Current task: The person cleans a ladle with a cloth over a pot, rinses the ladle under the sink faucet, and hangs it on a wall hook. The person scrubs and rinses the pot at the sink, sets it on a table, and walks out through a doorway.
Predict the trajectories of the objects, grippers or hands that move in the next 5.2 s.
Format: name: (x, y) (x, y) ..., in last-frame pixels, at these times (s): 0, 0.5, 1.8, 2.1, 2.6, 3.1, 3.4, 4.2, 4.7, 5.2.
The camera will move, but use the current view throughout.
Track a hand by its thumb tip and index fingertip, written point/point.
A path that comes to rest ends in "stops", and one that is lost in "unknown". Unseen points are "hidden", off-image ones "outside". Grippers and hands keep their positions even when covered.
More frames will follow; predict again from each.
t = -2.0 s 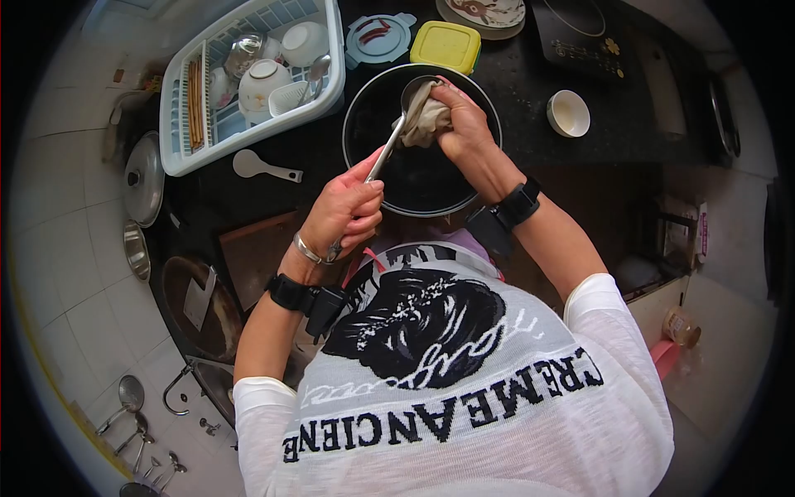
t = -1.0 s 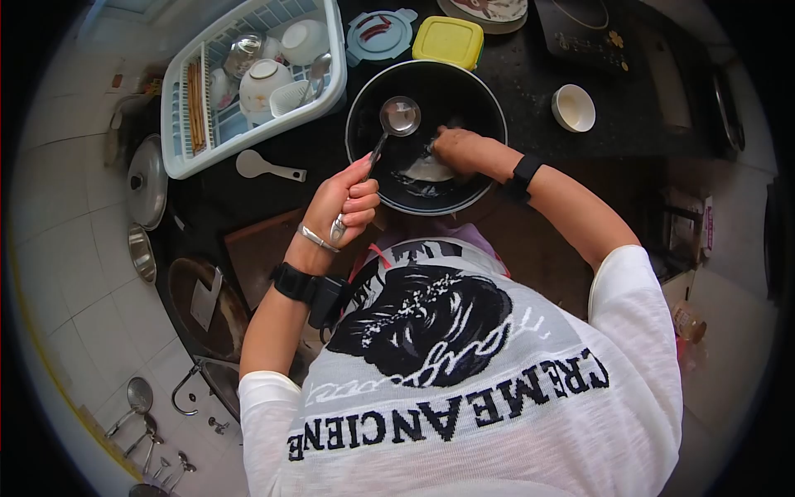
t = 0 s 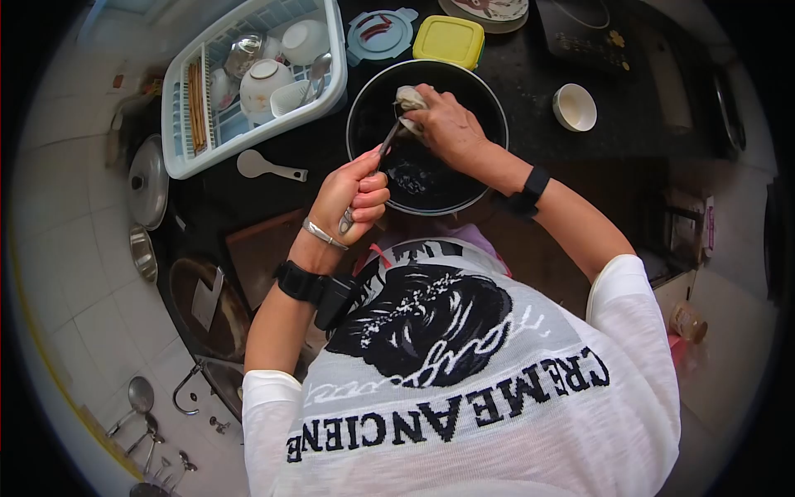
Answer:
steel ladle: (386, 144) (383, 155) (382, 158) (382, 158) (398, 168) (397, 166) (394, 161) (390, 165) (394, 168) (388, 162)
beige dishcloth: (410, 106) (436, 156) (423, 150) (424, 150) (414, 144) (416, 159) (421, 144) (408, 149) (407, 150) (426, 159)
left hand: (372, 156)/(390, 148) (381, 159)/(392, 159) (376, 190)/(385, 158) (380, 188)/(387, 159) (397, 190)/(403, 162) (397, 192)/(403, 164) (391, 193)/(397, 165) (387, 190)/(399, 164) (391, 196)/(396, 166) (374, 202)/(387, 173)
right hand: (428, 131)/(407, 118) (460, 165)/(457, 154) (454, 135)/(450, 127) (430, 143)/(433, 139) (418, 161)/(413, 143) (421, 148)/(420, 137) (439, 142)/(436, 130) (418, 171)/(414, 153) (418, 165)/(415, 152) (448, 146)/(444, 133)

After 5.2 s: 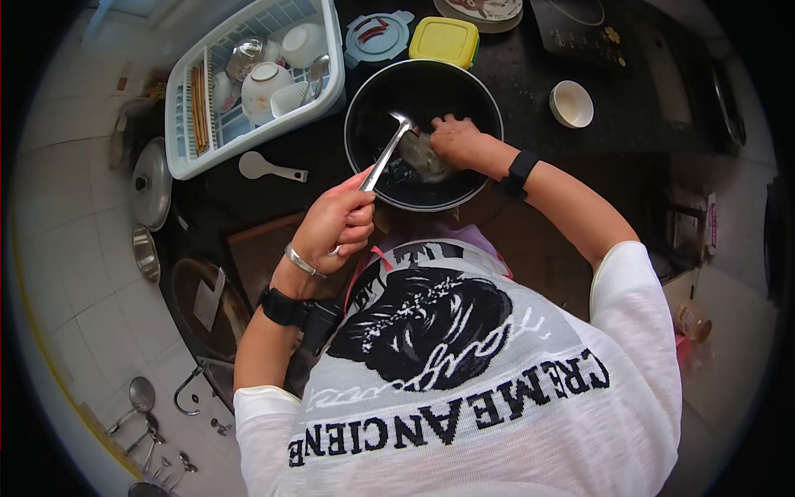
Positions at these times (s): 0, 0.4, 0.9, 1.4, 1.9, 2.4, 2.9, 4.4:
steel ladle: (384, 157) (386, 166) (390, 167) (394, 157) (389, 154) (382, 158) (375, 162) (299, 251)
beige dishcloth: (424, 157) (387, 119) (412, 124) (419, 133) (421, 95) (431, 159) (419, 146) (409, 176)
left hand: (370, 196)/(383, 168) (377, 192)/(394, 173) (366, 185)/(397, 184) (366, 190)/(371, 184) (352, 199)/(380, 205) unknown
right hand: (445, 144)/(441, 131) (415, 151)/(397, 119) (422, 128)/(409, 112) (437, 133)/(414, 125) (419, 93)/(414, 67) (427, 134)/(430, 98) (417, 129)/(406, 122) (452, 168)/(439, 154)

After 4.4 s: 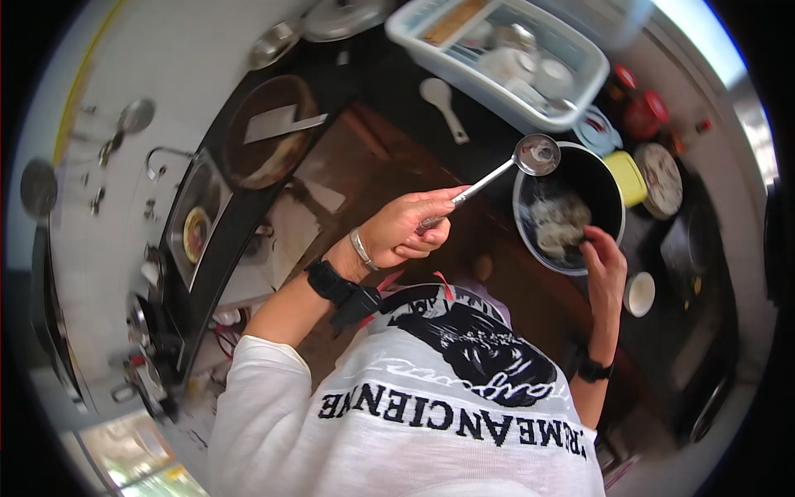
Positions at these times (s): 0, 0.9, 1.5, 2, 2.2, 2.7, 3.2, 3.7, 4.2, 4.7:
steel ladle: (489, 178) (187, 277) (166, 223) (163, 209) (163, 207) (169, 203) (164, 200) (166, 195) (164, 192) (164, 219)
chrome faucet lever: hidden (195, 159) (195, 159) (185, 161) (185, 161) (162, 166) (162, 166) (162, 166) (180, 160) (193, 159)
left hand: (449, 206)/(471, 190) (186, 297)/(187, 287) (163, 236)/(167, 229) (160, 218)/(164, 213) (160, 215)/(163, 212) (172, 219)/(168, 211) (160, 215)/(167, 211) (164, 200)/(166, 199) (158, 198)/(163, 193) (148, 240)/(154, 231)
right hand: (587, 247)/(587, 232) (216, 235)/(213, 230) (179, 180)/(184, 166) (190, 166)/(189, 156) (193, 167)/(192, 158) (177, 185)/(179, 186) (183, 168)/(182, 171) (180, 165)/(184, 168) (186, 166)/(188, 163) (170, 200)/(165, 201)

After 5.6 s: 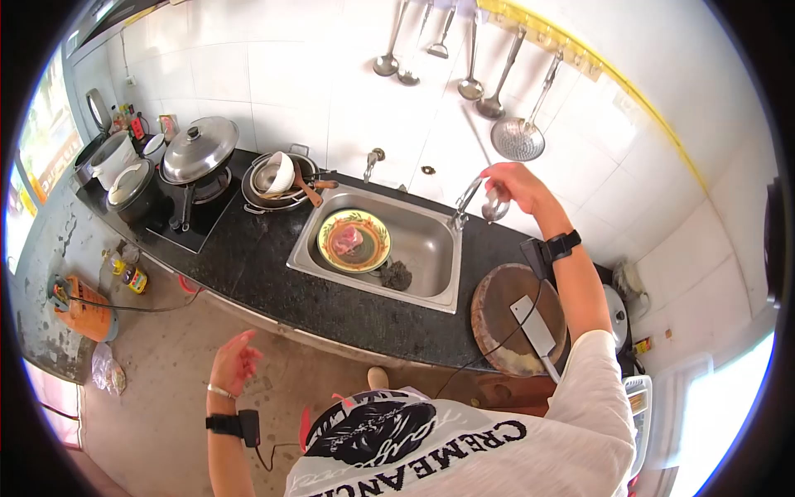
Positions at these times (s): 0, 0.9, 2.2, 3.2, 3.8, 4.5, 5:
steel ladle: (486, 155) (469, 46) (448, 41) hidden hidden hidden hidden
left hand: (244, 337)/(254, 332) (228, 375)/(235, 368) (250, 363)/(257, 356) (467, 402)/(461, 412) (571, 496)/(569, 495) outside outside
right hand: (486, 172)/(489, 180) (460, 59)/(458, 62) (444, 69)/(446, 67) outside/(528, 496) outside outside outside

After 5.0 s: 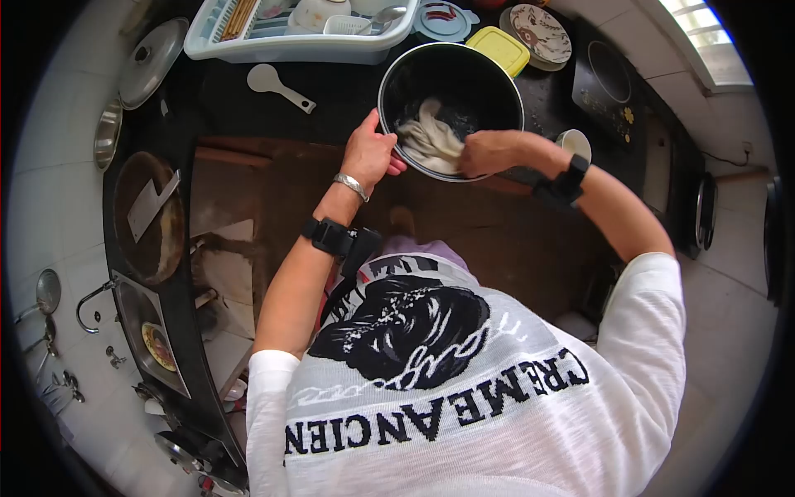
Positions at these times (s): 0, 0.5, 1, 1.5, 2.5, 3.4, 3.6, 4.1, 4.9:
beige dishcloth: (431, 139) (453, 111) (422, 102) (442, 148) (414, 134) (427, 152) (409, 102) (450, 164) (453, 110)
left hand: (394, 136)/(396, 119) (392, 135)/(379, 109) (393, 135)/(389, 115) (392, 136)/(381, 112) (392, 132)/(386, 111) stops
right hand: (473, 176)/(473, 165) (501, 146)/(502, 143) (419, 129)/(411, 120) (445, 144)/(455, 144) (435, 157)/(413, 133) (432, 155)/(426, 157) (412, 77)/(403, 77) (441, 155)/(437, 156) (446, 92)/(442, 78)

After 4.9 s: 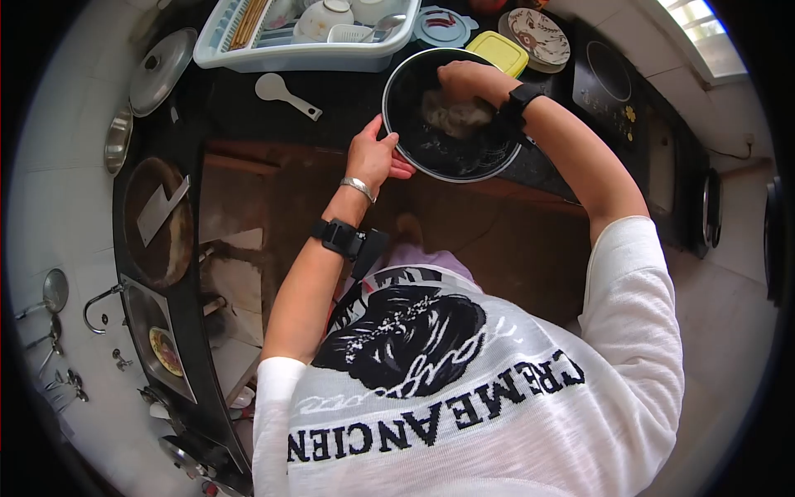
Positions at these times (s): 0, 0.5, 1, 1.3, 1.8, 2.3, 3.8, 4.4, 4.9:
beige dishcloth: (455, 113) (450, 141) (422, 144) (384, 205) (289, 311) (208, 396) (148, 322) (167, 334) (167, 347)
black pot with silver rim: (453, 116) (452, 115) (434, 132) (389, 200) (250, 331) (185, 379) (140, 368) (137, 349) (133, 353)
left hand: (395, 134)/(391, 117) (426, 143)/(421, 149) (404, 173)/(404, 164) (359, 245)/(356, 223) (257, 364)/(241, 339) (206, 404)/(203, 398) (149, 389)/(147, 385) (130, 371)/(124, 372) (125, 366)/(113, 364)
right hand: (447, 96)/(443, 82) (473, 147)/(467, 128) (473, 157)/(454, 132) (439, 205)/(384, 162) (295, 306)/(281, 296) (207, 402)/(212, 392) (135, 327)/(143, 312) (152, 332)/(157, 326) (154, 342)/(159, 342)

